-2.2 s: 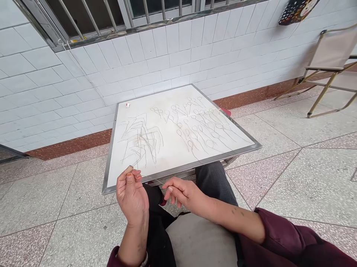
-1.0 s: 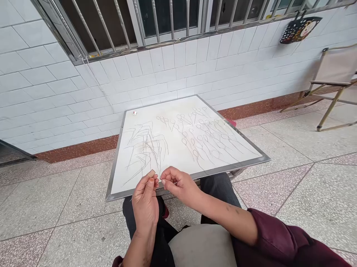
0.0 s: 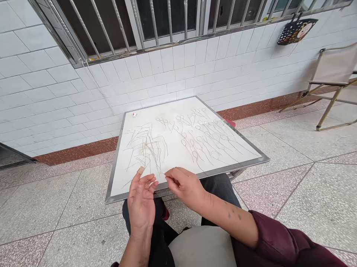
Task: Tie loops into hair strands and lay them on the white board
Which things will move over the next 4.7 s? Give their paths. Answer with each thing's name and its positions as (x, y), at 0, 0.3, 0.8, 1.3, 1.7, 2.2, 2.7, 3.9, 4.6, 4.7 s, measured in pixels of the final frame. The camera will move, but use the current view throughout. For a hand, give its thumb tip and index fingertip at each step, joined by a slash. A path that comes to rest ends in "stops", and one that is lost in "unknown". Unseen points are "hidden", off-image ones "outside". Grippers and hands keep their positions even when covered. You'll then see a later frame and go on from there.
thin dark hair strand: (163, 174) (162, 177) (165, 176) (163, 179) (164, 180) (164, 184) (164, 181) (153, 179) (167, 177) (168, 177)
left hand: (143, 179)/(142, 168) (156, 180)/(153, 173) (162, 177)/(156, 165) (162, 177)/(156, 163) (155, 180)/(151, 165) (160, 185)/(156, 167) (158, 181)/(163, 165) (132, 180)/(133, 170) (162, 182)/(164, 168) (164, 181)/(168, 167)

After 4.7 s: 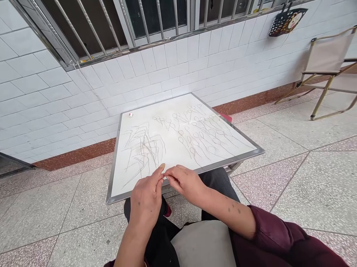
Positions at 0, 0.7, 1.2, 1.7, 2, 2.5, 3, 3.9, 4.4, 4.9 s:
thin dark hair strand: (164, 176) (168, 174) (165, 174) (165, 174) (164, 175) (166, 175) (165, 174) (167, 178) (166, 174) (181, 158)
left hand: (160, 180)/(163, 166) (167, 175)/(163, 161) (162, 171)/(154, 160) (160, 170)/(154, 162) (160, 171)/(154, 162) (162, 170)/(159, 162) (161, 169)/(156, 159) (165, 175)/(157, 159) (159, 175)/(155, 161) (165, 184)/(167, 178)
right hand: (170, 177)/(166, 178) (171, 173)/(169, 171) (170, 175)/(164, 175) (169, 176)/(165, 177) (170, 178)/(166, 184) (170, 179)/(165, 183) (169, 179)/(166, 179) (171, 180)/(171, 183) (173, 173)/(173, 175) (182, 158)/(183, 160)

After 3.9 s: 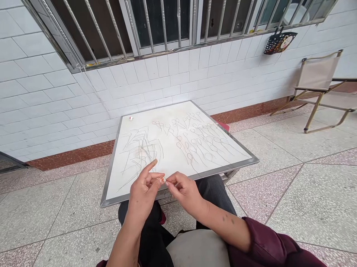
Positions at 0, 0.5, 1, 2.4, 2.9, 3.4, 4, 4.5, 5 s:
thin dark hair strand: (165, 180) (164, 176) (179, 161) (167, 147) (159, 146) (159, 147) stops
left hand: (162, 177)/(156, 162) (157, 178)/(154, 164) (162, 187)/(164, 181) (175, 203)/(182, 207) (150, 189)/(154, 189) (156, 189)/(161, 190) (161, 187)/(164, 189) (165, 187)/(165, 185) (170, 195)/(171, 190)
right hand: (168, 183)/(167, 186) (170, 176)/(170, 179) (180, 162)/(180, 164) (169, 147)/(171, 150) (157, 144)/(157, 145) (157, 146)/(158, 145) (190, 144)/(188, 144) (193, 161)/(194, 163) (196, 164)/(196, 166)

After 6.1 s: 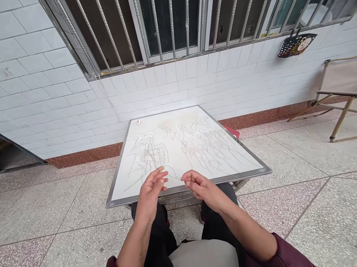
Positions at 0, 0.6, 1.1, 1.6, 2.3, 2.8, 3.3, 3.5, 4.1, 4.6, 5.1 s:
thin brown hair strand: (175, 175) (175, 176) (176, 181) (178, 189) (175, 195) (178, 192) (179, 194) (179, 194) (184, 193) stops
left hand: (164, 178)/(162, 169) (174, 184)/(169, 173) (171, 186)/(168, 173) (177, 193)/(176, 178) (169, 203)/(171, 185) (178, 191)/(177, 176) (173, 193)/(169, 178) (174, 194)/(171, 179) (180, 195)/(178, 180) (182, 196)/(180, 182) (182, 192)/(177, 181)
right hand: (186, 182)/(182, 181) (180, 189)/(178, 184) (186, 180)/(179, 178) (186, 186)/(177, 189) (188, 188)/(179, 192) (186, 189)/(176, 190) (185, 192)/(182, 192) (187, 192)/(181, 191) (189, 195)/(186, 195) (188, 193)/(186, 195) (187, 197)/(185, 195)

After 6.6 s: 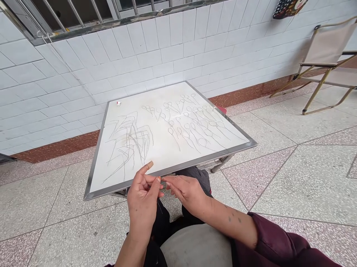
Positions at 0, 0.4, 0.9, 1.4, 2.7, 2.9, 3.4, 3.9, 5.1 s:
thin brown hair strand: (162, 182) (161, 180) (161, 182) (162, 184) (161, 188) (154, 187) (158, 188) (159, 188) (178, 193)
left hand: (161, 175)/(152, 164) (160, 174)/(152, 163) (158, 175)/(148, 164) (159, 178)/(151, 165) (148, 177)/(139, 168) (151, 177)/(142, 167) (152, 178)/(143, 167) (150, 179)/(142, 169) (165, 185)/(156, 169)
right hand: (169, 184)/(160, 183) (172, 188)/(162, 180) (172, 188)/(164, 185) (173, 188)/(164, 188) (186, 196)/(177, 193) (175, 198)/(172, 186) (169, 191)/(164, 188) (174, 194)/(169, 195) (168, 181)/(166, 185)

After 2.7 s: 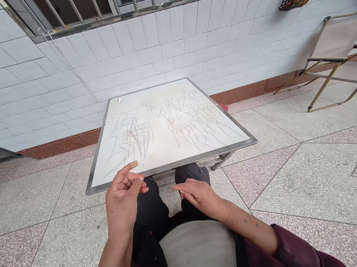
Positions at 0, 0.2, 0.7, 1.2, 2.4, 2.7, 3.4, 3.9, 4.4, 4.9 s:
thin brown hair strand: (157, 183) (150, 182) (155, 183) (156, 183) (174, 188) (179, 193) (185, 193) (181, 193) stops
left hand: (144, 173)/(137, 164) (147, 173)/(139, 163) (148, 173)/(140, 163) (146, 174)/(139, 165) (161, 180)/(154, 165) (162, 183)/(157, 167) (161, 189)/(160, 169) (145, 177)/(147, 166) (154, 183)/(148, 165) (145, 185)/(148, 168)
right hand: (182, 191)/(174, 189) (172, 194)/(169, 182) (165, 186)/(160, 184) (170, 190)/(165, 190) (165, 177)/(163, 181) (168, 174)/(163, 177) (174, 172)/(169, 175) (176, 169)/(172, 171) (173, 173)/(170, 175) (173, 174)/(168, 178)

